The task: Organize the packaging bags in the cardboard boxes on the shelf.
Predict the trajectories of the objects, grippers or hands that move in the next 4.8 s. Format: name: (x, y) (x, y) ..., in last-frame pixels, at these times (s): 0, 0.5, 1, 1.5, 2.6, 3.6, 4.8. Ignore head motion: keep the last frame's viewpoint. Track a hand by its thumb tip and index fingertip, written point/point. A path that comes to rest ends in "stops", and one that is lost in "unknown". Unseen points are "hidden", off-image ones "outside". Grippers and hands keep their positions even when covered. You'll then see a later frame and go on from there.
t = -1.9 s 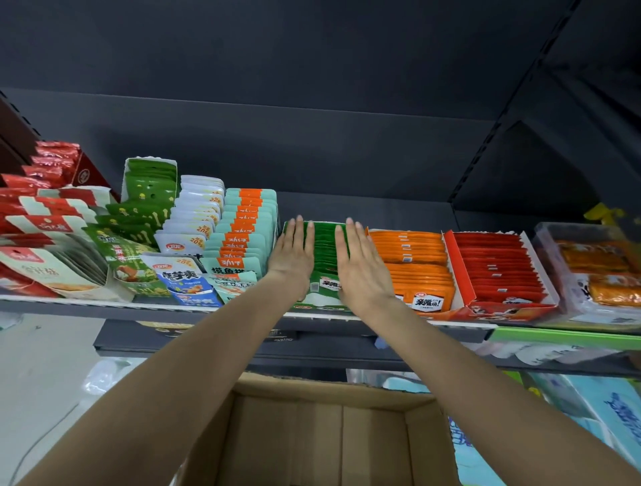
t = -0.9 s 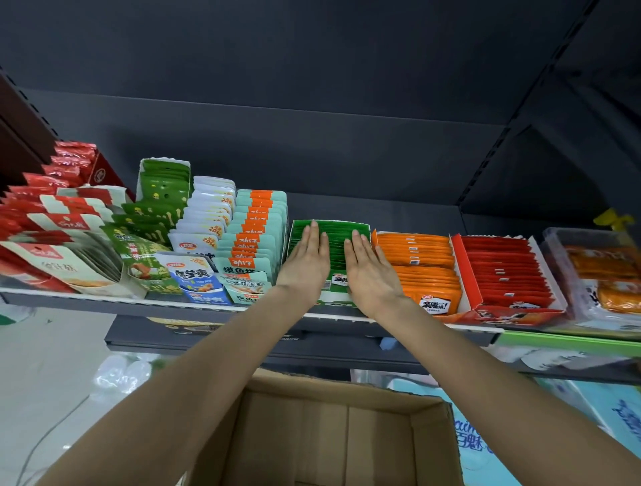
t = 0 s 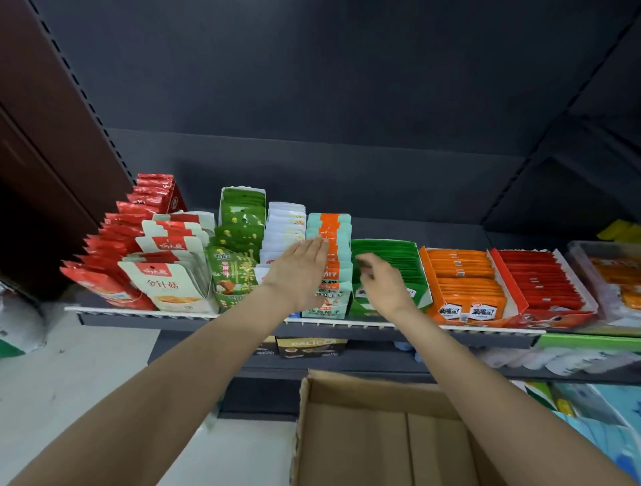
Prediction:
left hand: (329, 292)/(328, 232) (327, 292)/(323, 236) (303, 301)/(311, 271) (324, 285)/(324, 241) (313, 300)/(323, 249) (316, 293)/(331, 263) (324, 290)/(335, 252)
right hand: (364, 273)/(354, 256) (341, 231)/(336, 222) (343, 242)/(327, 237) (326, 221)/(329, 229) (336, 233)/(329, 221) (341, 229)/(331, 239) (361, 259)/(356, 245)

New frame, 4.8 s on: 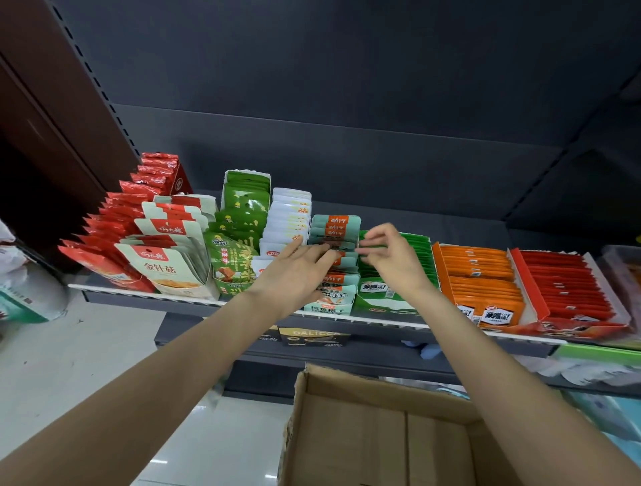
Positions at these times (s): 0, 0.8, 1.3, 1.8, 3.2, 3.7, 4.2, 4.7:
left hand: (325, 285)/(340, 245) (323, 281)/(333, 251) (317, 288)/(332, 231) (339, 288)/(333, 208) (348, 290)/(342, 211) (338, 299)/(331, 210) (328, 247)/(326, 219) (274, 266)/(278, 226)
right hand: (367, 253)/(362, 239) (347, 247)/(350, 251) (368, 266)/(358, 225) (374, 272)/(365, 218) (359, 253)/(354, 232) (335, 226)/(360, 213) (338, 244)/(357, 216) (307, 250)/(301, 226)

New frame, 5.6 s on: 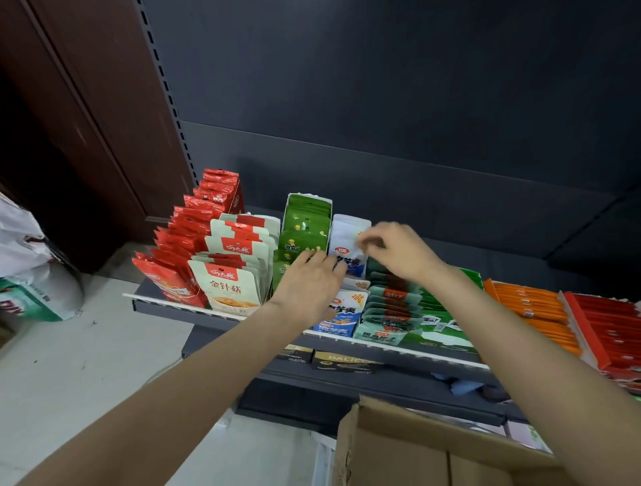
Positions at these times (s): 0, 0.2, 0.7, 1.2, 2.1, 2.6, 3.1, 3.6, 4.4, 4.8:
left hand: (340, 304)/(340, 261) (344, 308)/(340, 263) (340, 300)/(347, 259) (329, 307)/(359, 283) (349, 328)/(335, 315) (336, 288)/(351, 235) (358, 258)/(352, 224) (352, 246)/(345, 217) (348, 237)/(350, 214) (279, 245)/(290, 232)
right hand: (367, 245)/(353, 235) (349, 243)/(349, 207) (354, 250)/(351, 225) (360, 244)/(352, 225) (361, 244)/(353, 227) (378, 245)/(359, 217) (387, 241)/(364, 212) (390, 250)/(361, 214) (388, 250)/(359, 218) (350, 251)/(331, 235)

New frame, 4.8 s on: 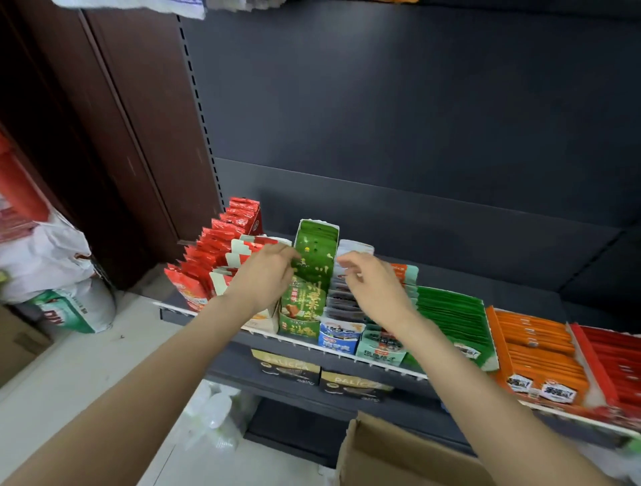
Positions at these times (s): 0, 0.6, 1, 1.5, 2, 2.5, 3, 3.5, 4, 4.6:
left hand: (286, 262)/(298, 252) (269, 242)/(281, 235) (293, 233)/(300, 212) (300, 240)/(309, 230) (296, 238)/(305, 230) (296, 237)/(306, 230) (299, 237)/(307, 226) (298, 238)/(311, 223) (300, 238)/(312, 224) (295, 232)/(312, 221)
right hand: (347, 269)/(332, 255) (304, 281)/(310, 237) (307, 295)/(309, 257) (309, 307)/(306, 276) (290, 309)/(290, 310) (272, 317)/(289, 329) (272, 325)/(287, 310) (280, 348)/(296, 311) (289, 293)/(309, 229) (298, 291)/(305, 280)

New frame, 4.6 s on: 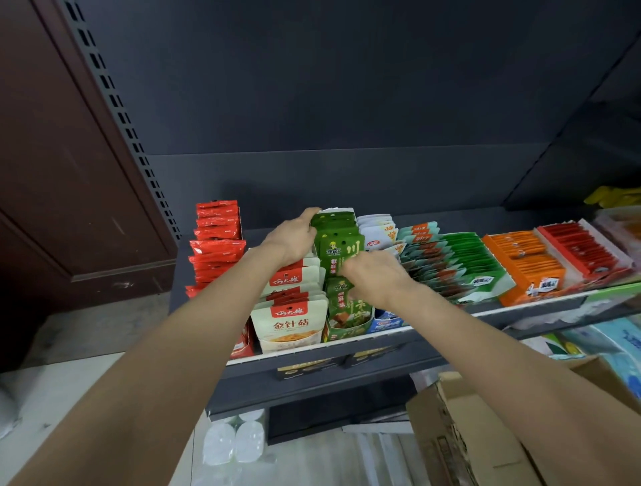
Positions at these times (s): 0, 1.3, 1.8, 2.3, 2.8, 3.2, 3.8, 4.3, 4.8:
left hand: (311, 224)/(319, 205) (339, 241)/(340, 242) (346, 244)/(343, 232) (335, 232)/(340, 206) (337, 243)/(340, 213) (337, 234)/(349, 215) (334, 251)/(344, 223) (336, 255)/(349, 229) (348, 265)/(354, 238)
right hand: (348, 288)/(347, 274) (354, 299)/(361, 238) (336, 335)/(342, 322) (336, 315)/(347, 316) (355, 286)/(350, 232) (340, 282)/(348, 226) (349, 286)/(354, 229) (356, 290)/(364, 229) (369, 303)/(362, 241)

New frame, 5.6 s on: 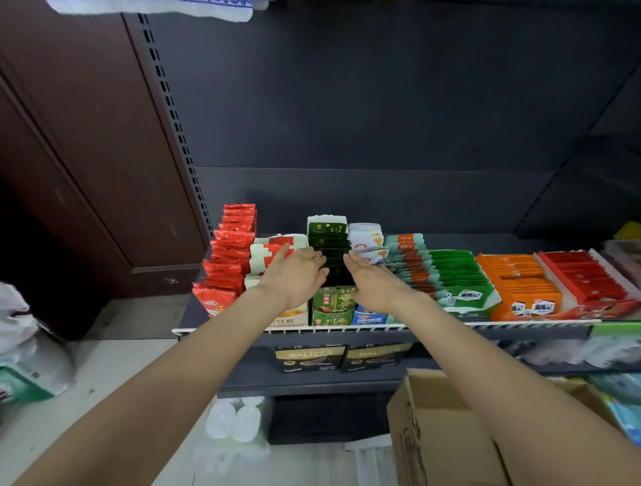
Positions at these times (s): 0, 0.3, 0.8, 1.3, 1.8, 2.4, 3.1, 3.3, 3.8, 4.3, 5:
row of olive-green snack pouches: (332, 270) (332, 270) (331, 270) (313, 262) stops
left hand: (326, 266)/(325, 253) (327, 271)/(331, 251) (326, 274)/(328, 248) (266, 298)/(266, 250) (256, 290)/(273, 261) (266, 270)/(265, 233) (265, 272)/(266, 236) (264, 272)/(266, 237) (269, 294)/(279, 270) (258, 296)/(280, 292) (254, 286)/(269, 269)
right hand: (359, 287)/(346, 249) (351, 271)/(351, 244) (344, 270)/(348, 247) (284, 290)/(287, 244) (292, 290)/(285, 249) (275, 326)/(275, 311) (262, 355)/(276, 308) (263, 344)/(275, 305) (297, 283)/(292, 268) (285, 262)/(283, 249) (292, 255)/(286, 237)

